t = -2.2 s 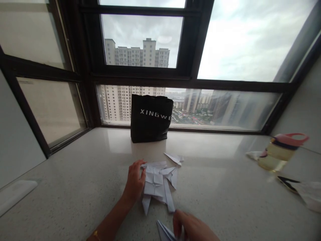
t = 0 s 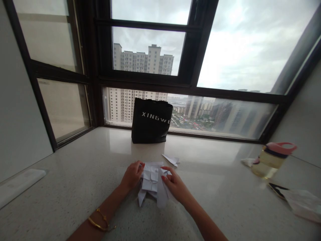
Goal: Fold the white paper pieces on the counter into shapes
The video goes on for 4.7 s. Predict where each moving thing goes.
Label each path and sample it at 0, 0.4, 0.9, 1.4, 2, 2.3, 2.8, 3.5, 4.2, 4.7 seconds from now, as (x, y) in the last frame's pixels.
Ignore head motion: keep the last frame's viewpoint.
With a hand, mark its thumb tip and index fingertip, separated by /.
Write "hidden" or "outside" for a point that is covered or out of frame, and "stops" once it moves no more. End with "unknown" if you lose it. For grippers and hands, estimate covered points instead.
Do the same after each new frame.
pointed folded white paper heart: (162, 193) (159, 195) (153, 201) (148, 198) (152, 195) (162, 189) (159, 197) (158, 194) (159, 190) (159, 191)
left hand: (144, 166)/(145, 168) (144, 167)/(146, 169) (146, 168)/(147, 172) (143, 166)/(143, 163) (146, 170)/(144, 164) (146, 170)/(145, 165) (146, 173)/(147, 168) (142, 170)/(144, 167) (144, 171)/(145, 168) (141, 166)/(142, 161)
right hand: (162, 177)/(161, 171) (159, 181)/(158, 175) (155, 189)/(155, 175) (150, 193)/(151, 181) (153, 187)/(151, 177) (164, 178)/(163, 166) (161, 185)/(159, 173) (157, 191)/(161, 173) (153, 204)/(155, 174) (158, 193)/(159, 173)

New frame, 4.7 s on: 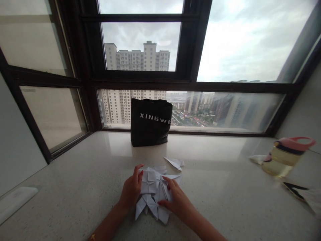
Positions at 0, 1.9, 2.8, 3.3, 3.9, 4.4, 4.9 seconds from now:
pile of folded white paper pieces: (152, 191) (155, 184) (156, 173) (156, 184) (152, 175) (153, 179) (153, 184)
pointed folded white paper heart: (164, 199) hidden hidden (158, 222) stops
left hand: (142, 173)/(143, 167) (155, 173)/(150, 164) (154, 174)/(155, 168) (130, 157)/(129, 150) (141, 197)/(144, 176) (151, 166)/(152, 162) (141, 197)/(140, 183)
right hand: (163, 203)/(162, 179) (158, 175)/(155, 164) (156, 171)/(153, 167) (183, 154)/(182, 148) (168, 179)/(165, 177) (163, 165)/(162, 165) (150, 157)/(151, 150)

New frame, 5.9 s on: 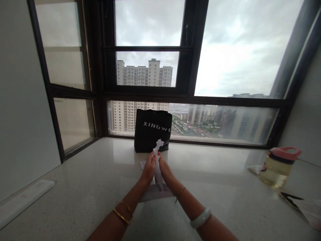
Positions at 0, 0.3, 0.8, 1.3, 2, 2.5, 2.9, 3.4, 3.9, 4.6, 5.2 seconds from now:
pile of folded white paper pieces: (157, 167) (155, 183) (153, 178) (152, 179) (109, 183) (105, 181) (106, 181) (109, 178) (112, 180) stops
left hand: (155, 157)/(154, 152) (138, 175)/(135, 161) (141, 182)/(143, 166) (157, 179)/(155, 169) (129, 169)/(132, 164) (135, 193)/(138, 179) (112, 173)/(111, 164) (137, 165)/(133, 157) (155, 189)/(154, 181) stops

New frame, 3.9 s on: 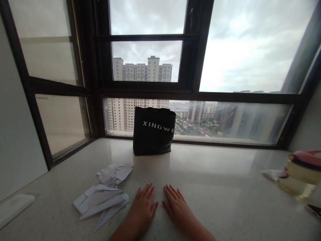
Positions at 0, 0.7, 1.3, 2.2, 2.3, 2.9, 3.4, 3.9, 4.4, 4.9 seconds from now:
pile of folded white paper pieces: (104, 191) (104, 191) (104, 191) (104, 191) (104, 191) (104, 191) (104, 191) (106, 194) (136, 198) (145, 201)
pointed folded white paper heart: (111, 213) (111, 213) (111, 213) (111, 213) (111, 213) (111, 213) (111, 213) (112, 211) (136, 225) (144, 237)
flat folded white paper heart: (123, 173) (123, 173) (123, 173) (123, 173) (123, 173) (123, 173) (123, 173) (123, 173) (155, 186) (164, 191)

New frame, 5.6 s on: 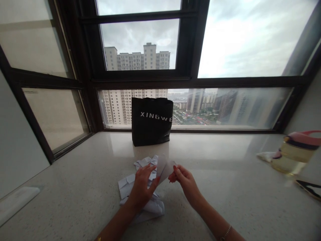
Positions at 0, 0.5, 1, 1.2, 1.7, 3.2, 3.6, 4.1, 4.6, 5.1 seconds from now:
pile of folded white paper pieces: (142, 185) (142, 185) (142, 185) (142, 185) (142, 185) (142, 185) (142, 185) (144, 180) (140, 177) (140, 177)
pointed folded white paper heart: (147, 215) (147, 215) (147, 215) (147, 215) (147, 215) (147, 215) (147, 215) (147, 215) (147, 217) (150, 187)
flat folded white paper heart: (165, 168) (149, 159) (134, 152) (132, 153) (139, 157) (179, 168) (179, 168) (179, 168) (179, 168) (174, 169)
left hand: (156, 179)/(157, 167) (148, 167)/(144, 164) (137, 164)/(134, 155) (139, 165)/(135, 155) (143, 165)/(141, 157) (158, 210)/(161, 190) (156, 193)/(156, 186) (155, 187)/(149, 185) (154, 211)/(145, 200) (152, 171)/(156, 174)
right hand: (175, 167)/(172, 174) (169, 172)/(168, 168) (167, 182)/(160, 183) (167, 184)/(160, 184) (166, 184)/(159, 185) (174, 169)/(166, 170) (174, 168)/(167, 170) (173, 169)/(166, 171) (173, 169)/(167, 170) (169, 172)/(167, 177)

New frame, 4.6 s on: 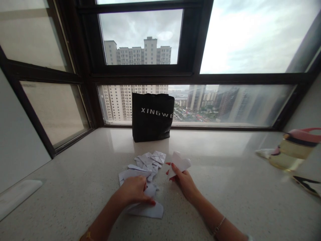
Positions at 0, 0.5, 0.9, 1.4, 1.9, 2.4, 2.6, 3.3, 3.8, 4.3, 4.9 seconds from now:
pointed folded white paper heart: (148, 208) (151, 180) (153, 172) (150, 171) (148, 168) (153, 160) (154, 160) (160, 161) (161, 162) (171, 180) (188, 155)
flat folded white paper heart: (179, 163) (174, 164) (164, 165) (171, 161) (172, 160) (173, 159) (164, 165) (164, 165) (162, 164) (172, 180) (189, 155)
left hand: (154, 204)/(145, 193) (153, 166)/(156, 169) (150, 162)/(159, 168) (152, 179)/(157, 166) (142, 157)/(154, 163) (154, 169)/(151, 159) (158, 171)/(155, 164) (164, 177)/(167, 175) (162, 174)/(165, 171) (170, 185)/(162, 163) (170, 194)/(175, 176)
right hand: (173, 164)/(167, 165) (169, 167)/(167, 172) (162, 174)/(162, 166) (169, 167)/(168, 167) (172, 165)/(171, 169) (172, 164)/(170, 168) (163, 171)/(163, 174) (161, 173)/(163, 177) (163, 172)/(167, 166) (170, 176)/(168, 182) (189, 152)/(193, 160)

